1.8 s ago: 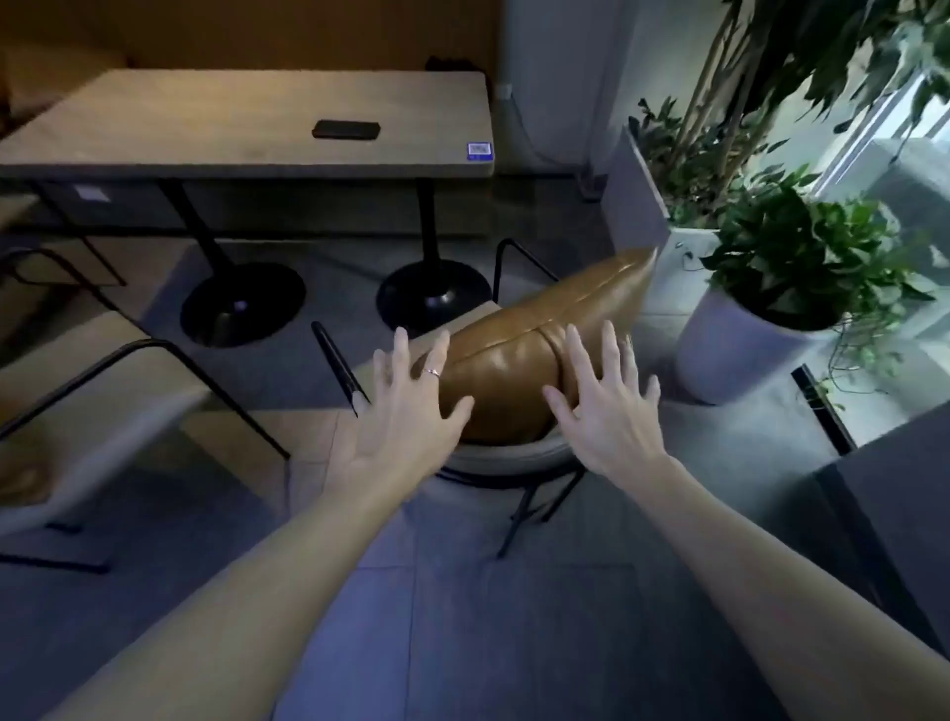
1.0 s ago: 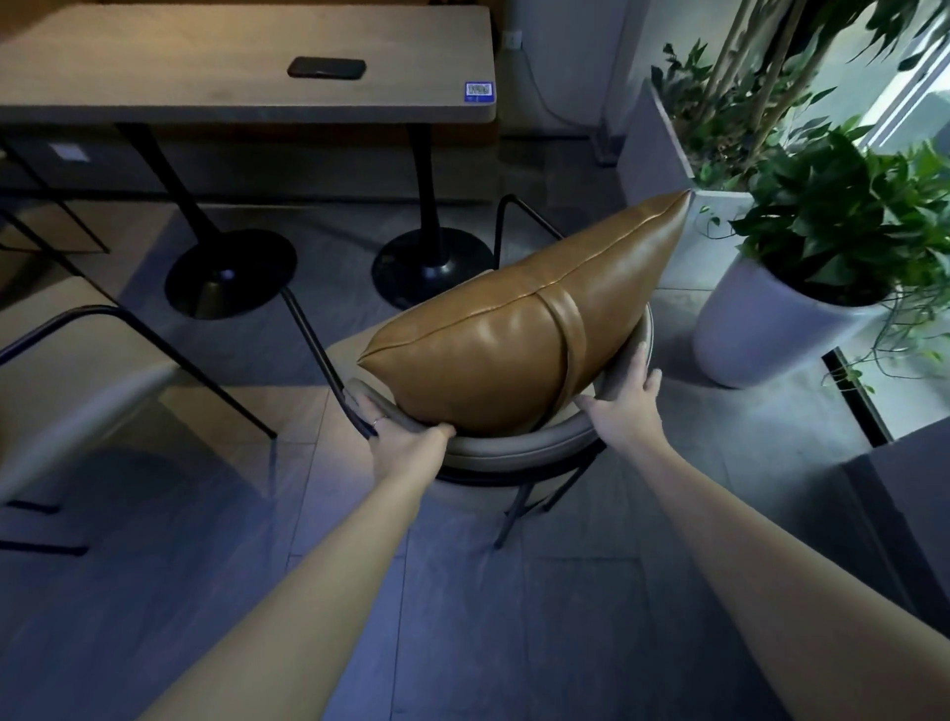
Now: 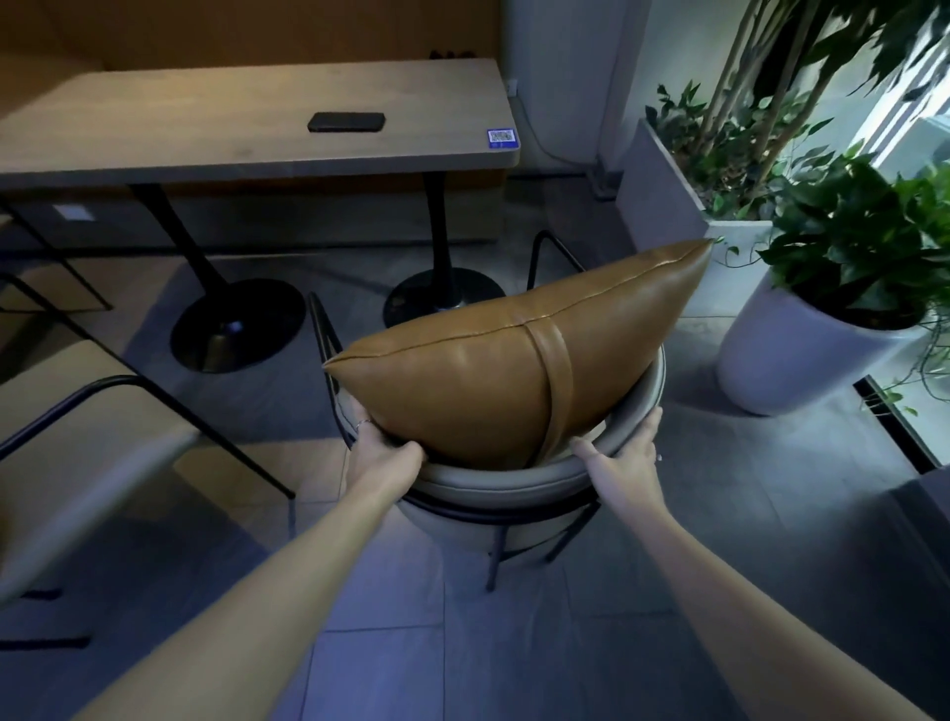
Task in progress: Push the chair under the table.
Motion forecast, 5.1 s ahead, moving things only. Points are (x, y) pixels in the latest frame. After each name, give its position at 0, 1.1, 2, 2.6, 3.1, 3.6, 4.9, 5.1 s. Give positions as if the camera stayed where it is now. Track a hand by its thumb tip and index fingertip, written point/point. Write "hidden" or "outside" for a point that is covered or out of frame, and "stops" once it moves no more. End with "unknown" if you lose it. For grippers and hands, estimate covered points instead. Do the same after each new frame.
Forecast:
grey armchair with brown leather cushion: (493, 425) (438, 385) (421, 359) (436, 352) (424, 321) (406, 286) (401, 279) (404, 274)
left hand: (413, 455)/(391, 421) (358, 396)/(350, 367) (360, 359)/(293, 330) (387, 378)/(312, 346) (366, 344)/(303, 319) (356, 304)/(295, 274) (331, 201)/(261, 128) (433, 178)/(403, 100)
right hand: (574, 437)/(661, 407) (514, 409)/(600, 391) (503, 366)/(561, 361) (506, 356)/(559, 349) (481, 320)/(542, 321) (458, 288)/(519, 291) (455, 281)/(502, 287) (474, 272)/(525, 262)

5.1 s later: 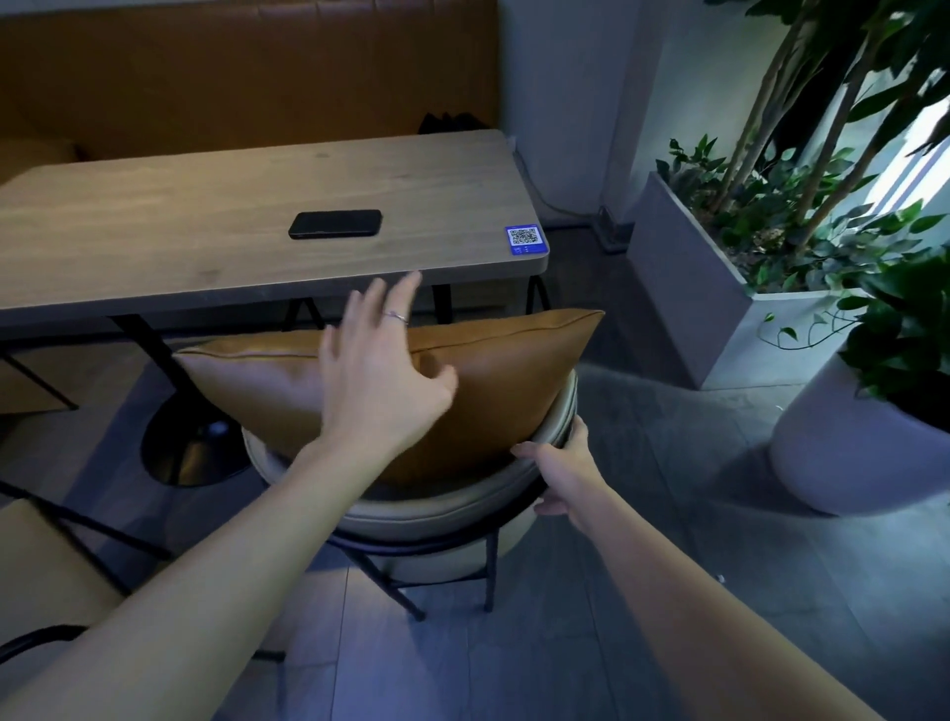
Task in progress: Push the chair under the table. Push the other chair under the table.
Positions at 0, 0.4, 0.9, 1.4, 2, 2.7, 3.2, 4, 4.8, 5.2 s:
grey armchair with brown leather cushion: (419, 461) (407, 465) (405, 470) (404, 465) (403, 469) (404, 469) (425, 473) (370, 469) stops
left hand: (460, 363)/(413, 259) (540, 401)/(502, 304) (536, 394)/(501, 312) (532, 387)/(499, 304) (534, 395)/(499, 310) (533, 402)/(500, 312) (427, 416)/(417, 348) unknown
right hand: (512, 449)/(573, 415) (516, 446)/(570, 403) (516, 453)/(556, 411) (519, 441)/(569, 414) (519, 442)/(569, 412) (521, 446)/(572, 415) (531, 426)/(587, 372) unknown

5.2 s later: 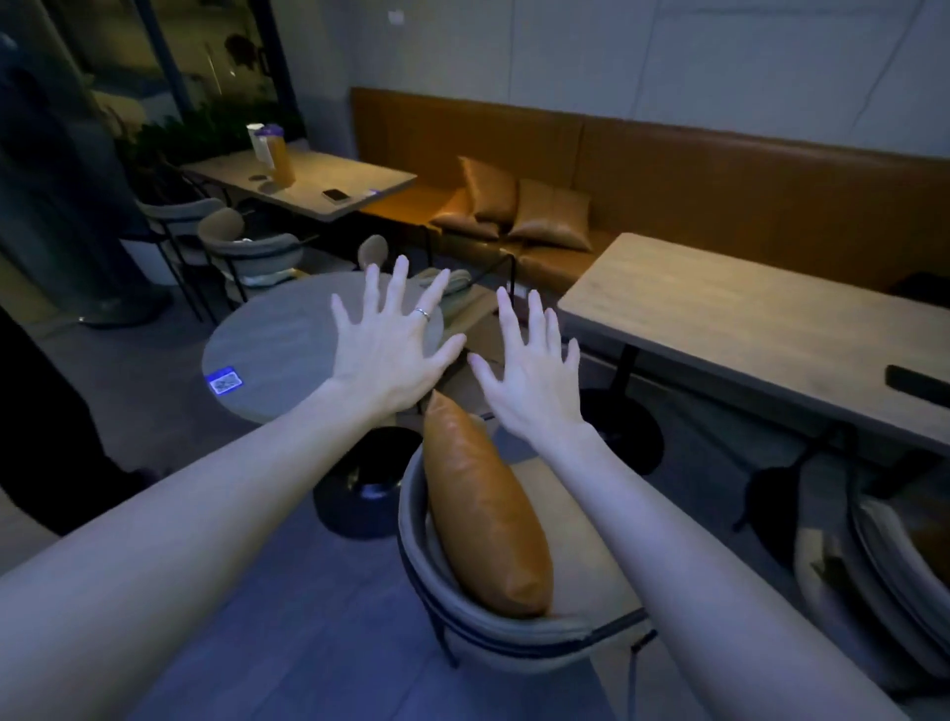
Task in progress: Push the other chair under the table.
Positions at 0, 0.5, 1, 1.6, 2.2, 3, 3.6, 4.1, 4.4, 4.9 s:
grey armchair with brown leather cushion: (512, 550) (512, 550) (512, 550) (523, 559) (524, 566) (546, 527) (574, 501) (594, 474) (605, 469) (604, 467)
left hand: (462, 331)/(444, 266) (438, 401)/(444, 352) (442, 467)/(458, 434) (423, 489)/(409, 444) (416, 487)/(412, 443) (440, 471)/(443, 448) (481, 448)/(465, 422) (515, 419)/(489, 399) (527, 416)/(506, 401) (522, 419)/(501, 401)
right hand: (474, 351)/(504, 291) (449, 444)/(493, 405) (442, 515)/(484, 479) (451, 592)/(472, 616) (458, 589)/(497, 631) (504, 547)/(549, 580) (559, 507)/(589, 521) (591, 468)/(615, 481) (604, 458)/(623, 471) (596, 458)/(625, 470)

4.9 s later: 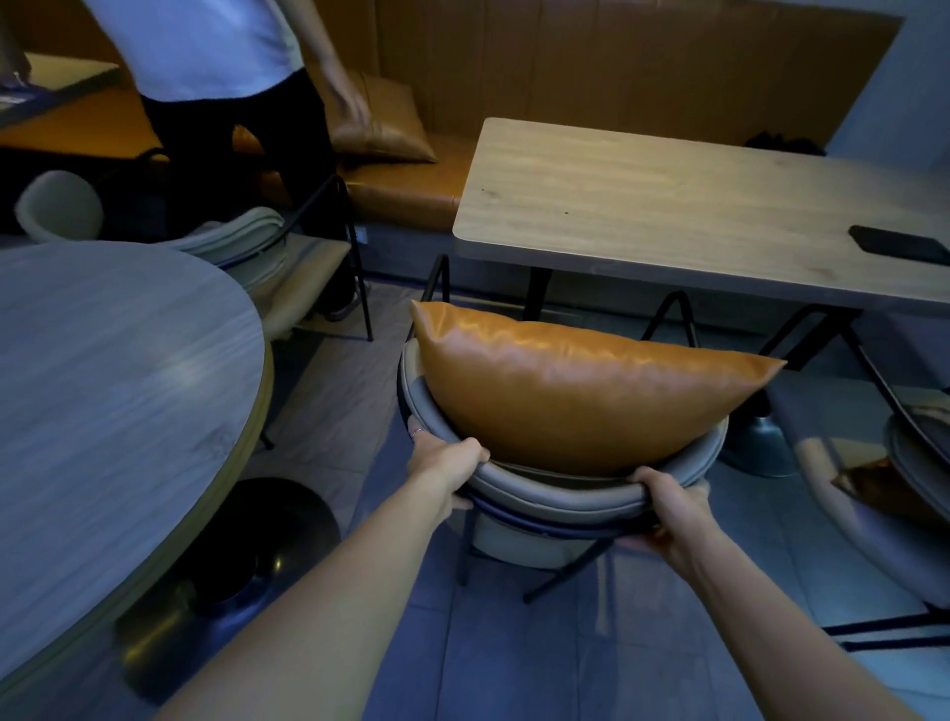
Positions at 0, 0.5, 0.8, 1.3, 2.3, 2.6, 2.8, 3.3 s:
grey armchair with brown leather cushion: (561, 443) (567, 453) (563, 441) (553, 443) (562, 462) stops
left hand: (480, 455)/(424, 427) (459, 432)/(412, 420) (440, 407)/(412, 342) (443, 416)/(416, 364) (459, 448)/(425, 384) (463, 450)/(427, 393) (469, 451)/(439, 396) (472, 452)/(429, 397)
right hand: (626, 478)/(664, 477) (630, 492)/(688, 473) (485, 493)/(500, 473) (438, 458)/(447, 419) (457, 476)/(465, 448) (459, 477)/(464, 450) (467, 478)/(472, 452) (472, 475)/(477, 447)

